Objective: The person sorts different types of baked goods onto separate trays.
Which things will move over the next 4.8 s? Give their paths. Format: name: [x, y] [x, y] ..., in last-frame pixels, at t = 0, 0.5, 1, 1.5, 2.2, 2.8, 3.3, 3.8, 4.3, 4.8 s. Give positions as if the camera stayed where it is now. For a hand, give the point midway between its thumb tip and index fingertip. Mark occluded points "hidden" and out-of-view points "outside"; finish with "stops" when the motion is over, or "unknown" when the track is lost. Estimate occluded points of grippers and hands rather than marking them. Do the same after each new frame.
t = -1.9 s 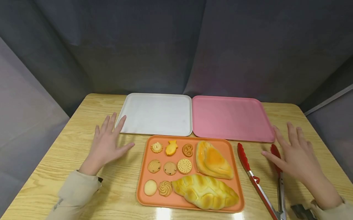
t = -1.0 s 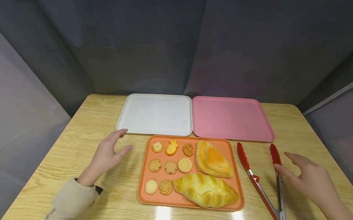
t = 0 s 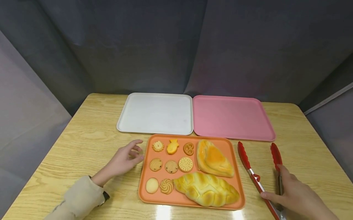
red-tipped metal tongs: [255, 178] [255, 178] [263, 183] [264, 183] [270, 181] [276, 181] [269, 181] [258, 184] [247, 181] [246, 179]
right hand: [272, 176] [268, 178] [278, 179] [280, 187] [286, 177] [290, 177] [277, 172] [264, 172] [254, 171] [252, 168]

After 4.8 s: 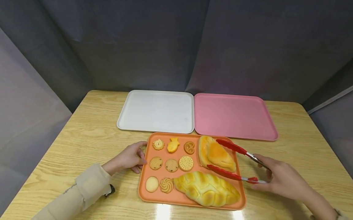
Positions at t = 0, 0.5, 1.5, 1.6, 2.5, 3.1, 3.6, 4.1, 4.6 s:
red-tipped metal tongs: [247, 180] [242, 179] [239, 176] [239, 176] [240, 169] [231, 157] [223, 145] [215, 133] [206, 124]
triangular pastry: [215, 155] [215, 155] [214, 155] [214, 155] [215, 147] [206, 136] [199, 127] [193, 116] [186, 109]
right hand: [254, 169] [249, 167] [244, 166] [244, 166] [245, 159] [237, 147] [229, 137] [223, 126] [213, 117]

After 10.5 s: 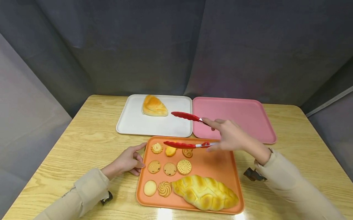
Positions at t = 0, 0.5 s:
red-tipped metal tongs: [201, 145] [213, 156]
right hand: [208, 134] [217, 143]

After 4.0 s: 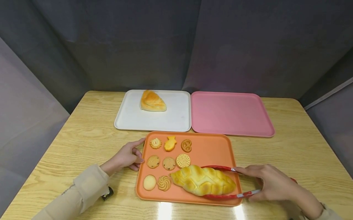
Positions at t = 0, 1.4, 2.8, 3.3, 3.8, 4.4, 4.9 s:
red-tipped metal tongs: [243, 195] [241, 176] [225, 148] [216, 135] [204, 127] [190, 124] [185, 125]
long braided bread: [203, 181] [201, 161] [188, 134] [182, 123] [173, 116] [165, 116] [162, 117]
right hand: [243, 182] [243, 165] [229, 141] [220, 129] [208, 120] [196, 118] [191, 118]

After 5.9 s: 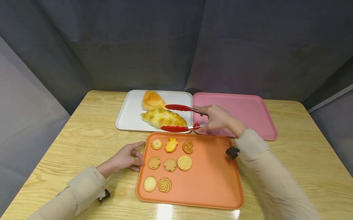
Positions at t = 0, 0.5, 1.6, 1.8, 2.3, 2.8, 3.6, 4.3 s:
red-tipped metal tongs: [192, 128] [199, 135] [215, 153] [217, 158] [220, 168] [219, 173] stops
right hand: [199, 120] [206, 127] [220, 143] [221, 148] [224, 158] [223, 163] stops

